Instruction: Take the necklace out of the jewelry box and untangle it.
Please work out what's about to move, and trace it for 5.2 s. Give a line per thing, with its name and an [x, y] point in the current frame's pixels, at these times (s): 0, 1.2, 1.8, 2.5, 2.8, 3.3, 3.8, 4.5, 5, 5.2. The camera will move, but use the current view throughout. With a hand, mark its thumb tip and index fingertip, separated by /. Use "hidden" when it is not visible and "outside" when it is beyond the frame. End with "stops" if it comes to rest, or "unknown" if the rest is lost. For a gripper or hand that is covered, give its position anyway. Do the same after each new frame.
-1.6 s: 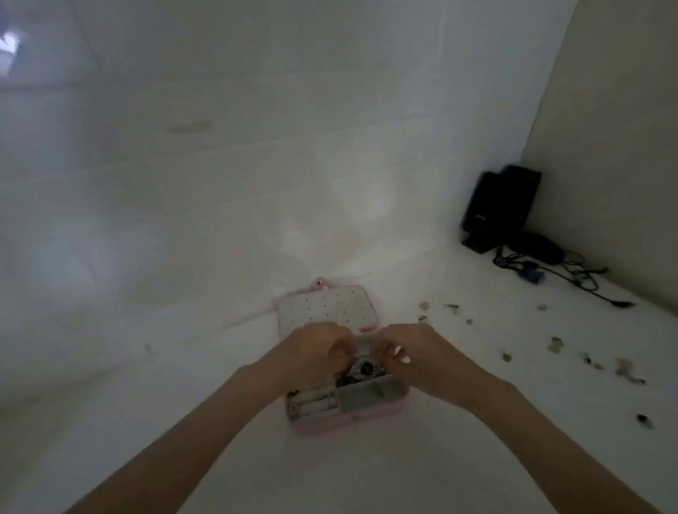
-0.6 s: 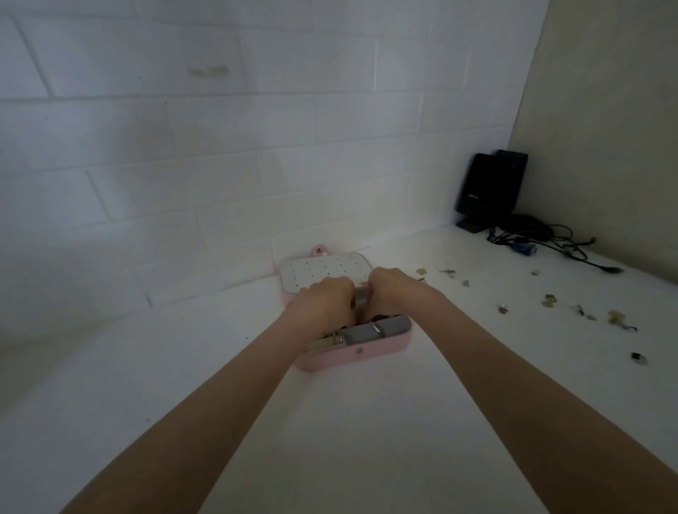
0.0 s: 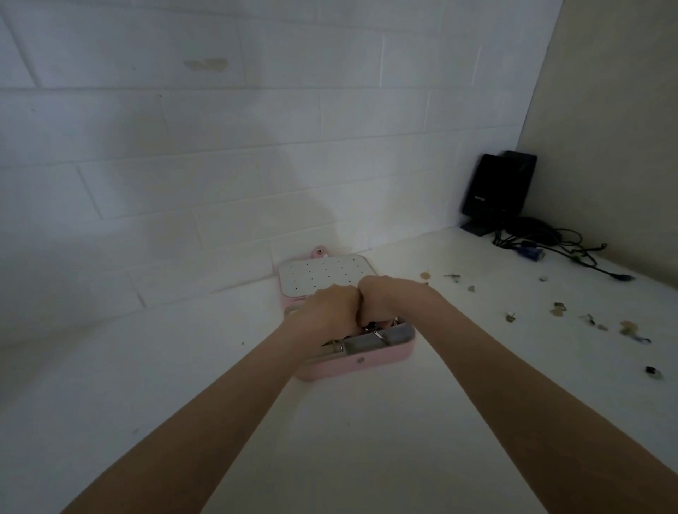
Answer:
tangled silver necklace with pendant: [371, 324] [364, 306] [362, 321] [369, 297] [384, 268] [431, 231] [485, 269] [487, 363] stops
left hand: [360, 319]/[354, 314] [348, 312]/[346, 309] [345, 307]/[350, 301] [352, 299]/[354, 294] [365, 262]/[367, 258] [423, 189]/[429, 180] [469, 283]/[476, 279] [469, 330]/[469, 330] [464, 307]/[461, 306] [469, 316]/[468, 316]
right hand: [364, 318]/[370, 320] [369, 308]/[369, 304] [364, 324]/[366, 318] [359, 313]/[367, 306] [371, 275]/[371, 266] [415, 218]/[406, 209] [467, 247]/[470, 243] [485, 331]/[489, 329] [498, 310]/[491, 314] [521, 295]/[512, 295]

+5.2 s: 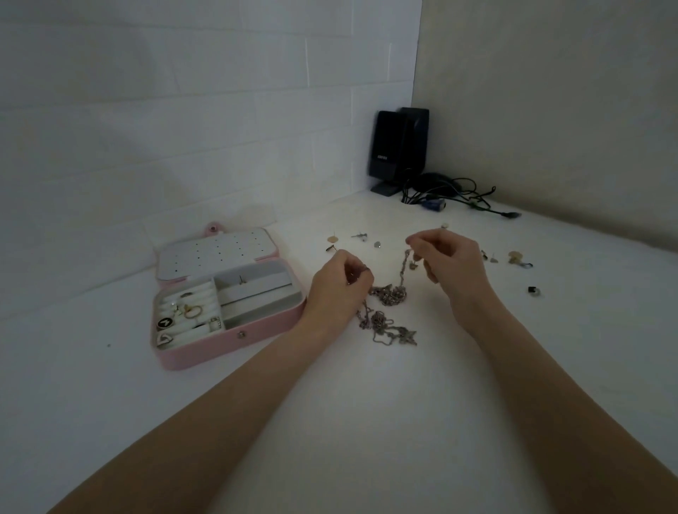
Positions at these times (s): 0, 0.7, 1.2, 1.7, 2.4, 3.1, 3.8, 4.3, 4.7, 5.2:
tangled silver necklace with pendant: [387, 309] [382, 301] [371, 303] [372, 303] [371, 306] stops
left hand: [368, 270]/[366, 269] [370, 239]/[384, 244] [337, 263]/[359, 247] [351, 267]/[364, 251] [358, 263]/[365, 258] [359, 257]/[359, 247] [374, 249]/[374, 250] [365, 266]/[362, 257] [369, 262]/[377, 253] [368, 258]/[371, 259]
right hand: [412, 239]/[405, 240] [435, 210]/[433, 198] [395, 275]/[382, 276] [363, 258]/[356, 251] [363, 256]/[363, 256] [361, 252]/[357, 253] [372, 242]/[366, 251] [364, 262]/[366, 261] [371, 254]/[371, 251] [369, 259]/[364, 264]

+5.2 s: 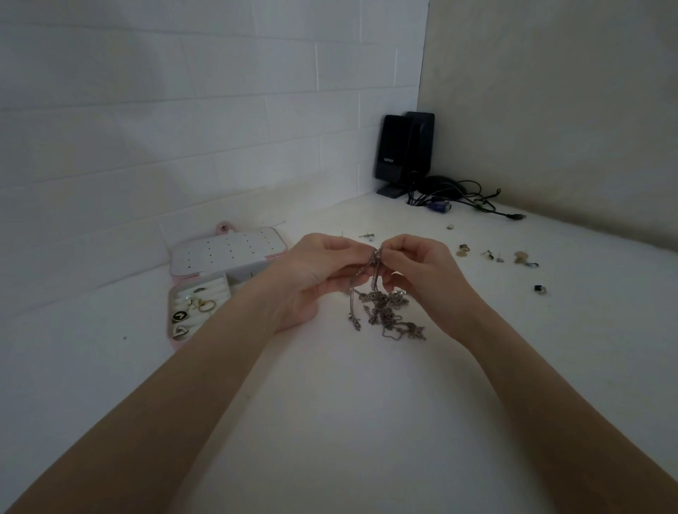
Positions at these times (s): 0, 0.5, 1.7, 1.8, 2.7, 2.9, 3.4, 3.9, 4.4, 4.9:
tangled silver necklace with pendant: [382, 304] [383, 303] [388, 300] [388, 300] [383, 297] [384, 300] [394, 299] [389, 300] [368, 288] [378, 298]
left hand: [378, 254]/[381, 256] [374, 260]/[375, 255] [375, 243]/[379, 244] [388, 245]/[392, 247] [375, 226]/[376, 228] [370, 230]/[371, 233] [394, 242]/[398, 247] [384, 258]/[379, 247] [346, 191]/[369, 222] [366, 246]/[372, 282]
right hand: [378, 255]/[374, 260] [376, 252]/[374, 258] [388, 233]/[390, 237] [389, 231]/[389, 239] [396, 230]/[380, 233] [383, 240]/[374, 239] [393, 224]/[383, 232] [391, 224]/[393, 234] [405, 217]/[386, 219] [426, 219]/[427, 223]

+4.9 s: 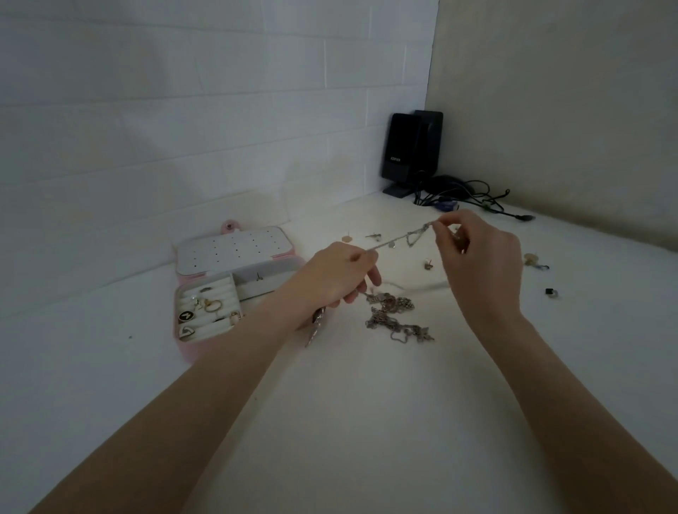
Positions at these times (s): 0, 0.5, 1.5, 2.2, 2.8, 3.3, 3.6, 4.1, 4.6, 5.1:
left hand: [375, 247]/[381, 284] [398, 258]/[404, 254] [391, 247]/[389, 246] [387, 254]/[382, 244] [385, 255]/[377, 235] [387, 257]/[373, 238] [388, 254]/[374, 240] [387, 240]/[374, 227] [388, 263]/[380, 240] [385, 252]/[379, 238]
right hand: [437, 220]/[438, 224] [404, 239]/[397, 251] [397, 240]/[393, 243] [389, 259]/[384, 266] [386, 262]/[385, 260] [385, 264]/[384, 269] [385, 265]/[385, 266] [390, 252]/[388, 255] [383, 266]/[385, 267] [382, 267]/[380, 264]

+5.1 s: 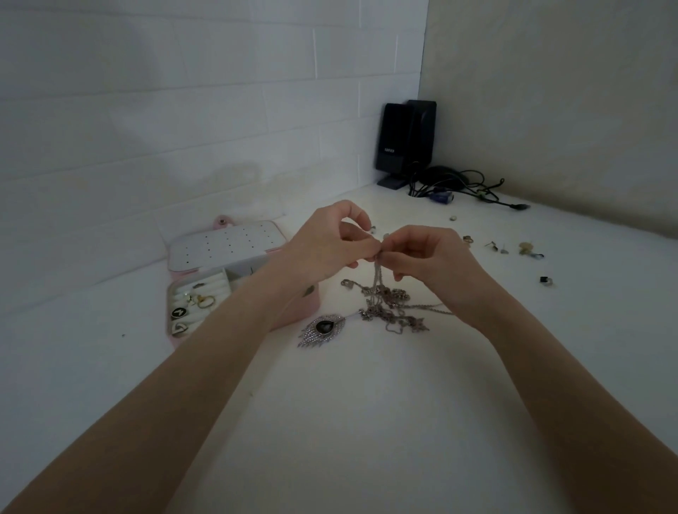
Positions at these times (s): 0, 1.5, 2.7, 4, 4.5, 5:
left hand: [379, 244]/[372, 230] [380, 244]/[372, 238] [383, 244]/[386, 240] [371, 243]/[364, 238] [374, 253]/[369, 224] [374, 246]/[366, 227]
right hand: [375, 259]/[373, 256] [379, 245]/[377, 249] [384, 246]/[383, 254] [373, 245]/[389, 227] [379, 251]/[399, 225] [380, 250]/[397, 230]

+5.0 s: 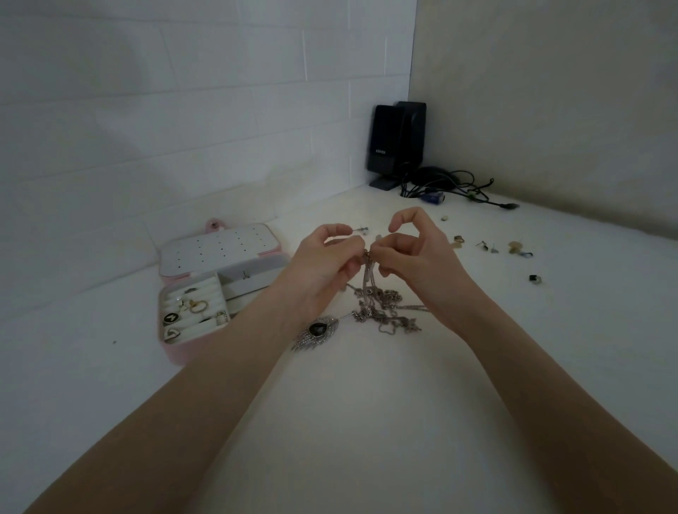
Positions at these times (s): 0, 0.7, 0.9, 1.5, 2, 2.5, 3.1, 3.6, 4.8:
left hand: [366, 248]/[357, 229] [367, 262]/[368, 236] [370, 270]/[371, 243] [373, 266]/[372, 246] [364, 256]/[359, 238] [361, 262]/[363, 252] [360, 227]/[352, 219] [367, 258]/[367, 249] [352, 222]/[353, 220]
right hand: [372, 252]/[388, 232] [370, 264]/[391, 244] [377, 264]/[396, 243] [376, 258]/[391, 240] [371, 270]/[368, 254] [381, 251]/[375, 262] [371, 252]/[375, 255] [383, 231]/[386, 237] [364, 248]/[374, 253]

